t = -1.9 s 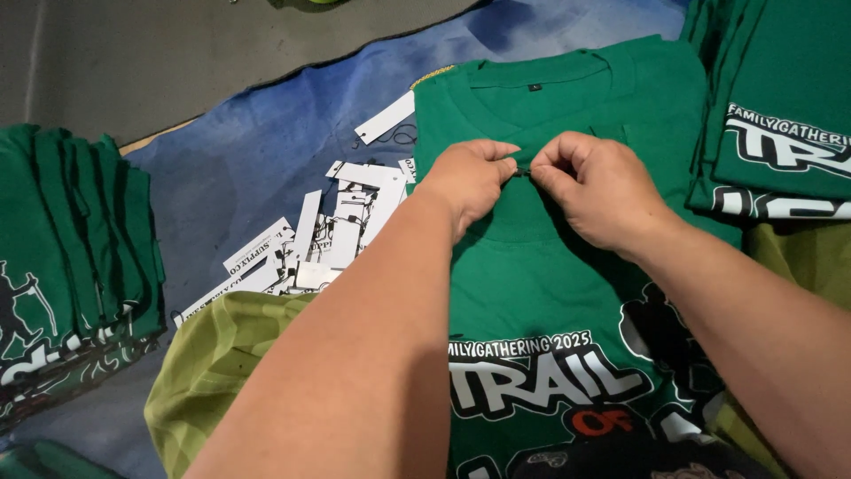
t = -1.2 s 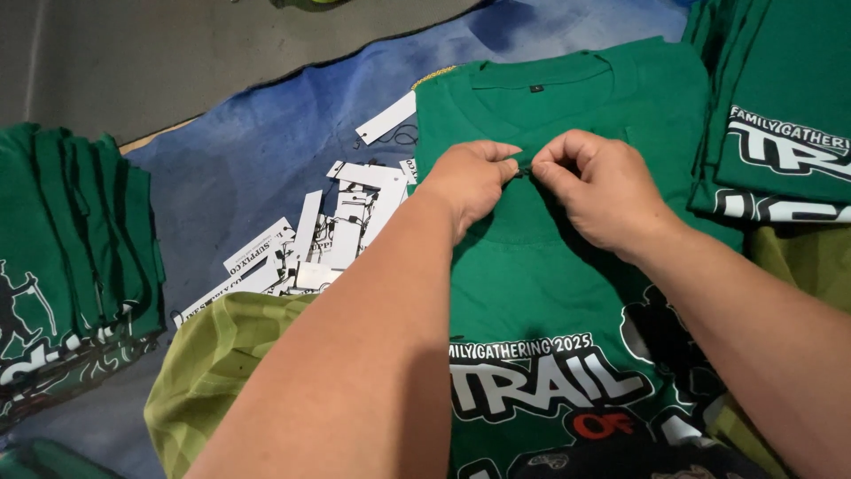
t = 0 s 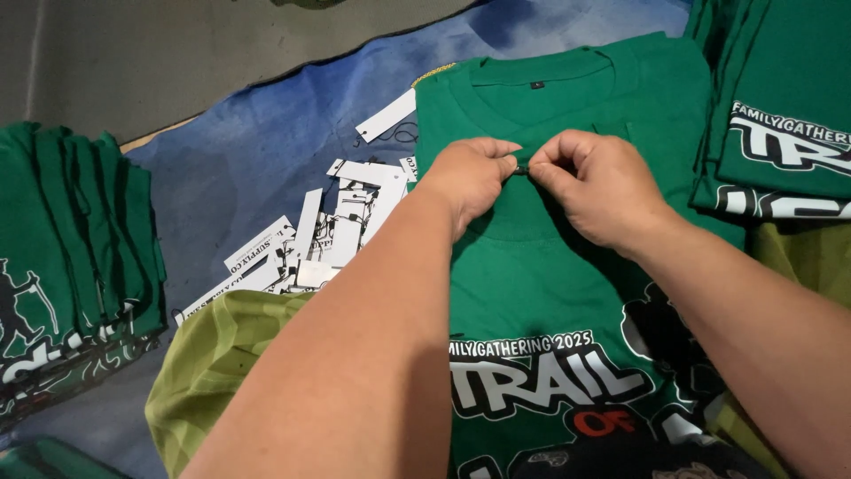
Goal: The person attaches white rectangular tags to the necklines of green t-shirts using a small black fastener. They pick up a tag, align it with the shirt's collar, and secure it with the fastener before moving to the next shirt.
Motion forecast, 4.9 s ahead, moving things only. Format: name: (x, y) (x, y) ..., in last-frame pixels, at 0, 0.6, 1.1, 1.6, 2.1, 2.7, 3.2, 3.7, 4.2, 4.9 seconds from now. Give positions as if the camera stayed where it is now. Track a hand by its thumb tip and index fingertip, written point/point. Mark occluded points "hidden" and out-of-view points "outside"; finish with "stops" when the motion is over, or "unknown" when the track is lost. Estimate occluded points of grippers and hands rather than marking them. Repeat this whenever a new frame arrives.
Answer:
left hand: (514, 163)/(515, 150) (508, 160)/(516, 151) (520, 161)/(517, 150) (514, 166)/(518, 151) (511, 168)/(517, 153) (511, 168)/(520, 154) (534, 167)/(514, 156) (531, 165)/(516, 156) (528, 167)/(517, 157) (518, 177)/(520, 173)
right hand: (543, 178)/(539, 176) (529, 197)/(525, 162) (544, 187)/(546, 184) (551, 190)/(552, 185) (551, 196)/(551, 185) (541, 183)/(539, 182) (549, 186)/(546, 184) (544, 183)/(536, 181) (542, 186)/(537, 179) (547, 179)/(545, 180)

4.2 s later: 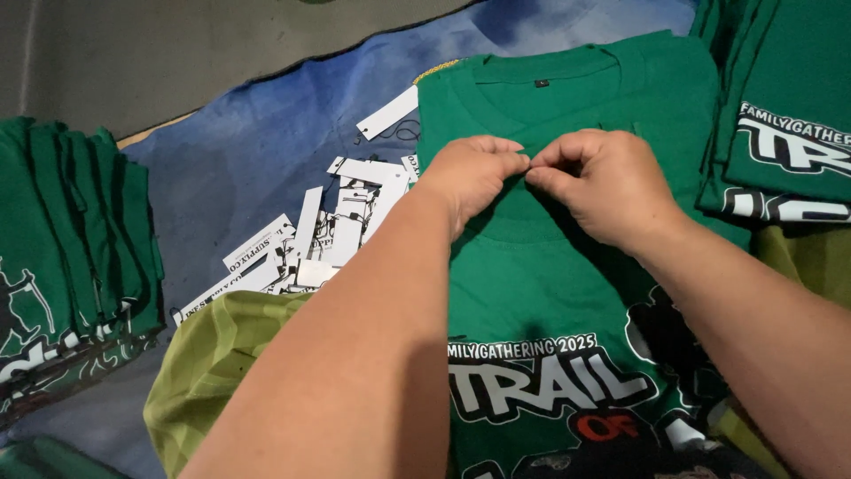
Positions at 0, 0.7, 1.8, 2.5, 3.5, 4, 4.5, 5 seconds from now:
left hand: (529, 163)/(517, 153) (519, 173)/(521, 169) (518, 184)/(519, 190) (519, 178)/(524, 189) (518, 173)/(520, 182) (520, 172)/(523, 181) (521, 172)/(526, 180) (519, 182)/(523, 186)

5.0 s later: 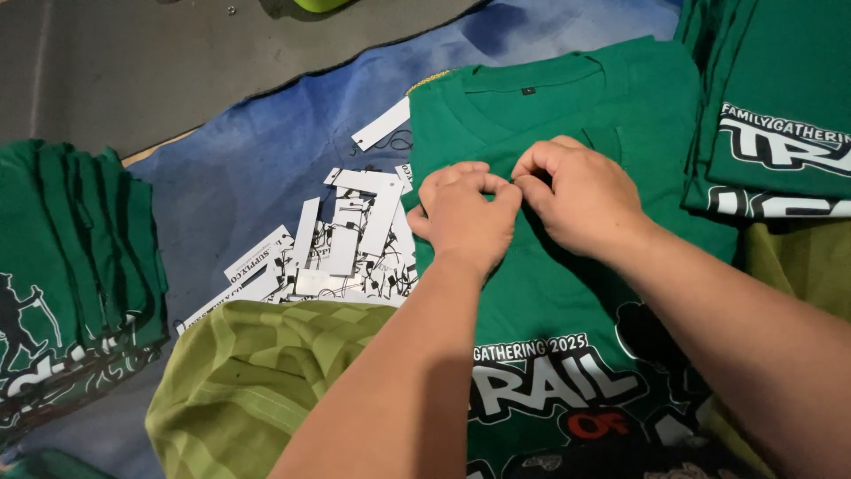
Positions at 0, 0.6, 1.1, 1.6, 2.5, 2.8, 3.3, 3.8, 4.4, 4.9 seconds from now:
left hand: (506, 192)/(511, 195) (502, 189)/(509, 189) (502, 181)/(504, 192) (509, 181)/(512, 185) (504, 180)/(509, 186) (506, 178)/(511, 185) (508, 174)/(513, 193) (509, 184)/(508, 194) (504, 185)/(510, 187) (504, 179)/(509, 190)

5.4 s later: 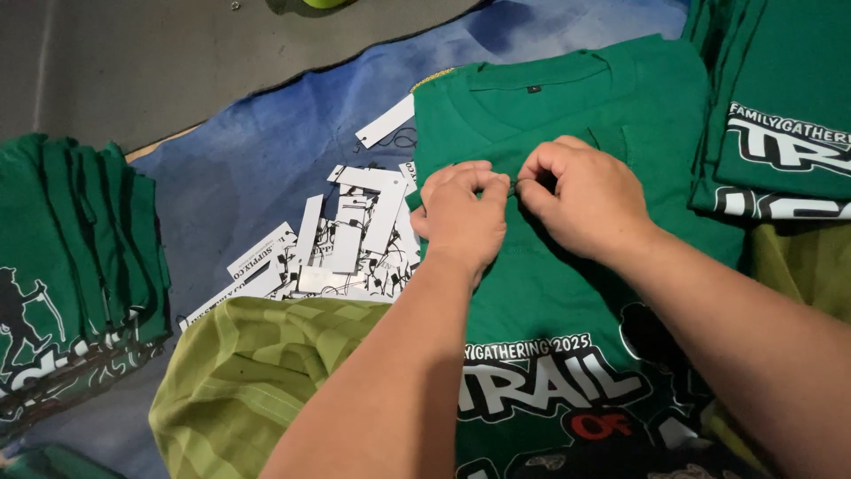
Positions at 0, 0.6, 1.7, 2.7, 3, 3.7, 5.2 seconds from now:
white INF.SUPPLY.CO hang tag with black string fastener: hidden hidden (569, 212) (560, 250) (550, 249) (551, 235) (535, 242)
left hand: (500, 180)/(510, 183) (466, 170)/(475, 170) (500, 263)/(490, 230) (437, 243)/(435, 250) (443, 247)/(441, 257) (441, 251)/(444, 263) (519, 221)/(519, 227)
right hand: (529, 186)/(537, 190) (534, 192)/(536, 191) (596, 237)/(588, 185) (587, 239)/(598, 261) (551, 236)/(577, 247) (556, 208)/(568, 235) (586, 215)/(571, 212)

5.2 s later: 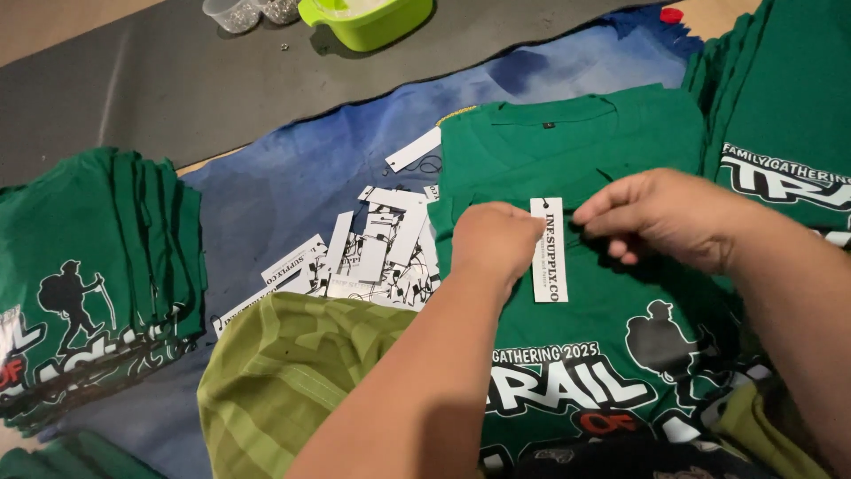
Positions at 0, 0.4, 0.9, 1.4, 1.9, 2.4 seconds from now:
white INF.SUPPLY.CO hang tag with black string fastener: (549, 250) (549, 252) (553, 254) (554, 244) (541, 219) (545, 216)
left hand: (536, 229)/(535, 236) (533, 232)/(532, 243) (526, 252)/(524, 234) (517, 264)/(526, 262) (520, 272)/(525, 271) (525, 248)/(528, 245)
right hand: (595, 228)/(582, 225) (618, 197)/(604, 194) (569, 213)/(577, 214) (562, 214)/(557, 193) (570, 191)/(577, 181) (581, 193)/(567, 189)

